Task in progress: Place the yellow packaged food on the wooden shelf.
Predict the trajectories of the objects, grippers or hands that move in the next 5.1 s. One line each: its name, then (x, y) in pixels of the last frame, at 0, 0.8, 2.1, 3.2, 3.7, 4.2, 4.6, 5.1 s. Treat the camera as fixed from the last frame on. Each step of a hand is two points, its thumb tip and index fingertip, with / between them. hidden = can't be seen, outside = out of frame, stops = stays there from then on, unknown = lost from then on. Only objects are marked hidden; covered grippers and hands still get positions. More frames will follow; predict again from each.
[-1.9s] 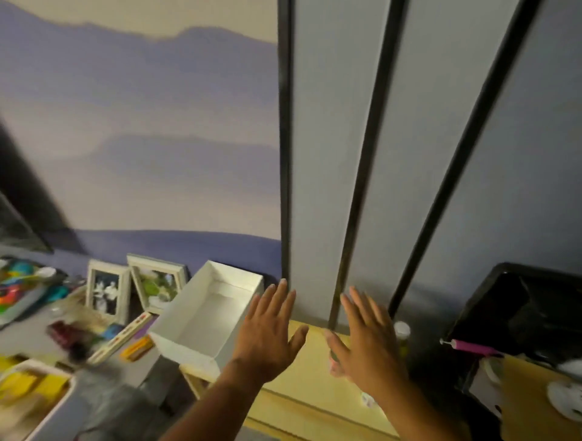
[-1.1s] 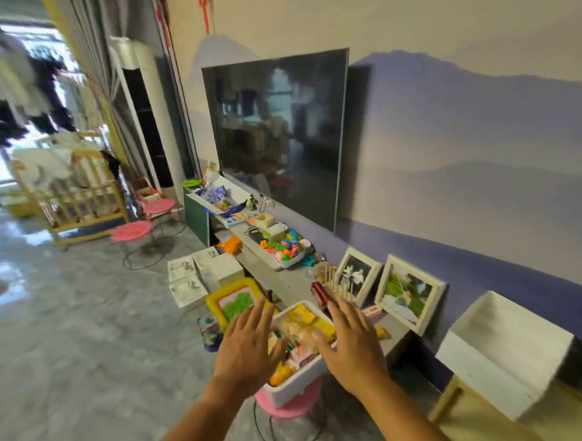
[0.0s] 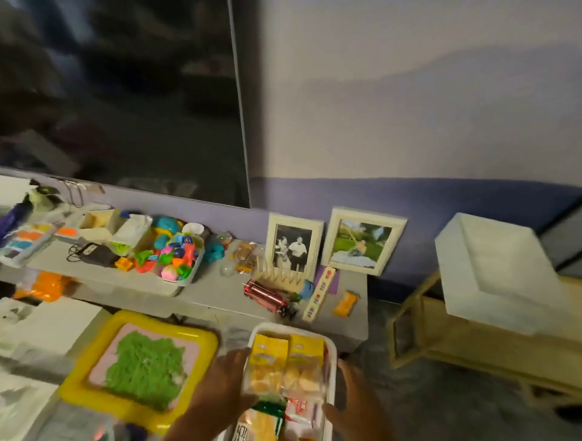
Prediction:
yellow-topped clear snack bag: (267, 364) (269, 368) (365, 322) outside (537, 283) (544, 273) (550, 274) (550, 274)
yellow-topped clear snack bag: (305, 366) (305, 376) (434, 342) outside (577, 292) (576, 281) stops
left hand: (259, 420)/(250, 358) (264, 385)/(259, 358) (366, 339)/(367, 307) outside (572, 293)/(560, 267) (581, 272)/(562, 250) outside outside
right hand: (314, 400)/(333, 358) (289, 399)/(308, 368) (433, 380)/(458, 346) outside outside outside outside outside

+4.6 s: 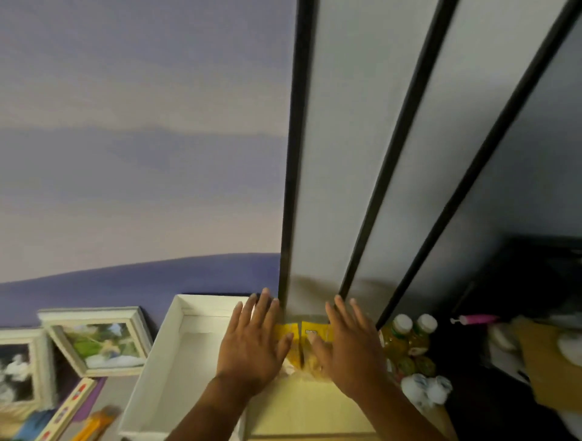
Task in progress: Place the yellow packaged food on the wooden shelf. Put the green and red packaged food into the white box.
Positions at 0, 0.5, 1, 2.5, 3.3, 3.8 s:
left hand: (290, 331)/(273, 306) outside unknown
right hand: (312, 336)/(328, 311) outside unknown

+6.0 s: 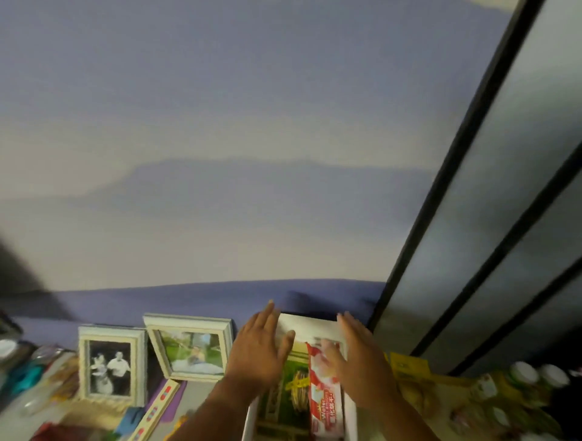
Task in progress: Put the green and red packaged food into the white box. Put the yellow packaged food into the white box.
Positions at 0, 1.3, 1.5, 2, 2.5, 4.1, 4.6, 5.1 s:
small yellow snack pack: outside outside outside outside outside outside (277, 410) (282, 359)
small yellow snack pack: outside outside outside outside outside hidden outside (309, 366)

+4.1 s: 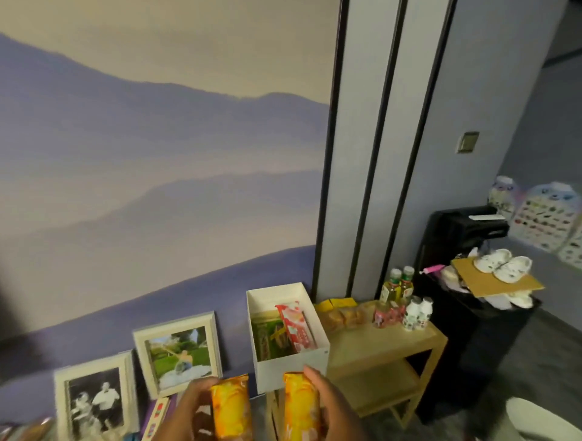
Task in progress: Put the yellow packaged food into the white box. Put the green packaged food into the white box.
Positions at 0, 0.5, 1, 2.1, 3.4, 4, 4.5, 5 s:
small yellow snack pack: (233, 409) (277, 310) (265, 309) (265, 331) stops
small yellow snack pack: hidden (309, 314) (283, 312) (279, 325) stops
left hand: (226, 429)/(220, 393) (289, 325)/(272, 297) (274, 304)/(267, 303) (263, 246)/(240, 244) unknown

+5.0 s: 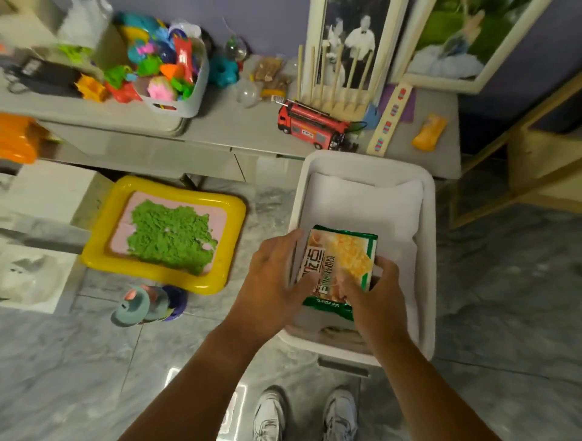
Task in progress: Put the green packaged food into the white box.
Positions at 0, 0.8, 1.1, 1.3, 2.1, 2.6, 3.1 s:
green-edged cracker pack: (336, 271) hidden hidden hidden hidden outside outside

